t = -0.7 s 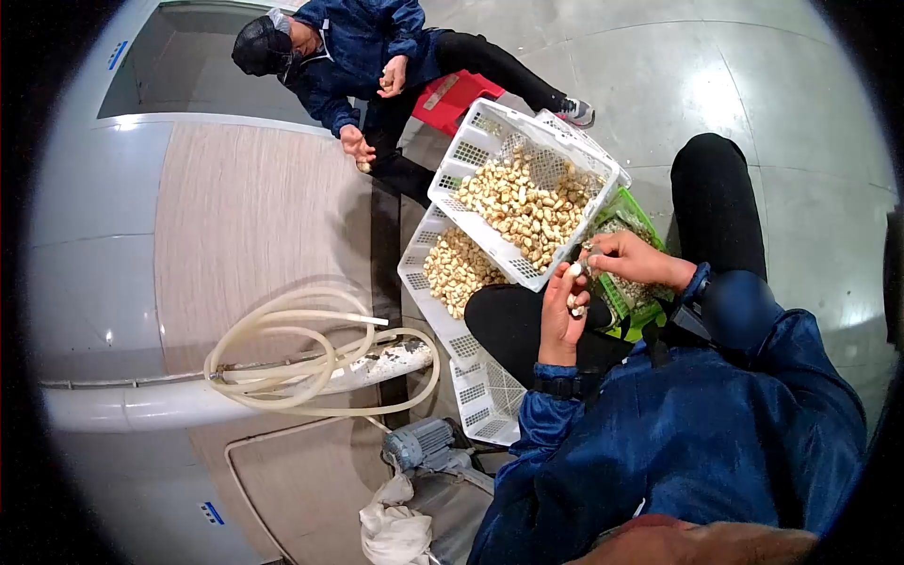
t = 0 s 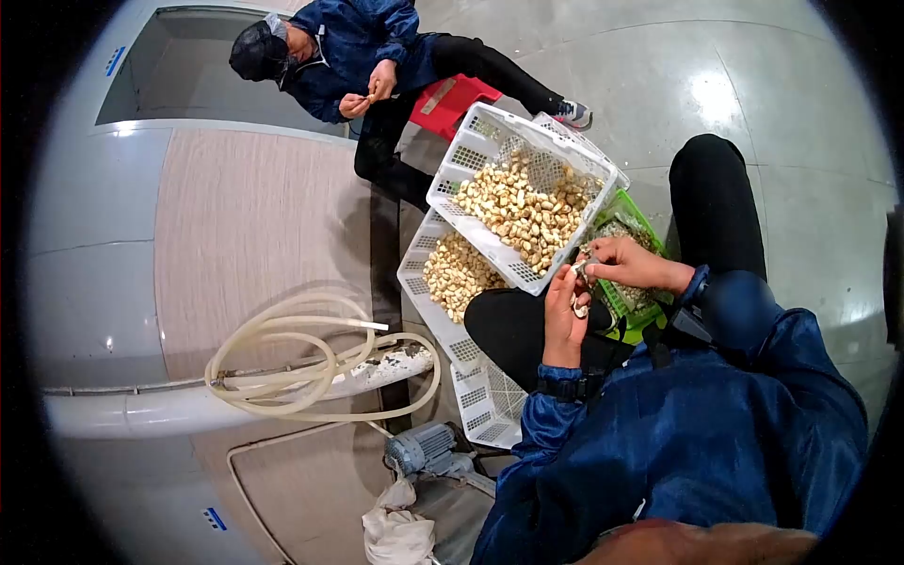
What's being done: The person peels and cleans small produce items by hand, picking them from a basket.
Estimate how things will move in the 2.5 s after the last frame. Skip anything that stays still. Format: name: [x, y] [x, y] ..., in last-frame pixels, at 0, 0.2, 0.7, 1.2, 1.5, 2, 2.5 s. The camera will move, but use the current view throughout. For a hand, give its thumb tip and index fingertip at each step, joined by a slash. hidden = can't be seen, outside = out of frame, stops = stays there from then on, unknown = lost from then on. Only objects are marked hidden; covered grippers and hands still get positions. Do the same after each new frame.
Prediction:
handful of pale cloves: [579, 294] [577, 293] [577, 295] [568, 295] [576, 296] [578, 297] [507, 291]
left hand: [569, 273]/[569, 265] [560, 274]/[567, 264] [563, 274]/[574, 268] [552, 275]/[566, 268] [560, 275]/[571, 268] [561, 273]/[573, 276] [486, 273]/[493, 272]
right hand: [590, 268]/[595, 277] [590, 259]/[593, 270] [593, 269]/[600, 280] [593, 264]/[603, 268] [593, 279]/[599, 274] [594, 267]/[608, 264] [594, 257]/[615, 256]

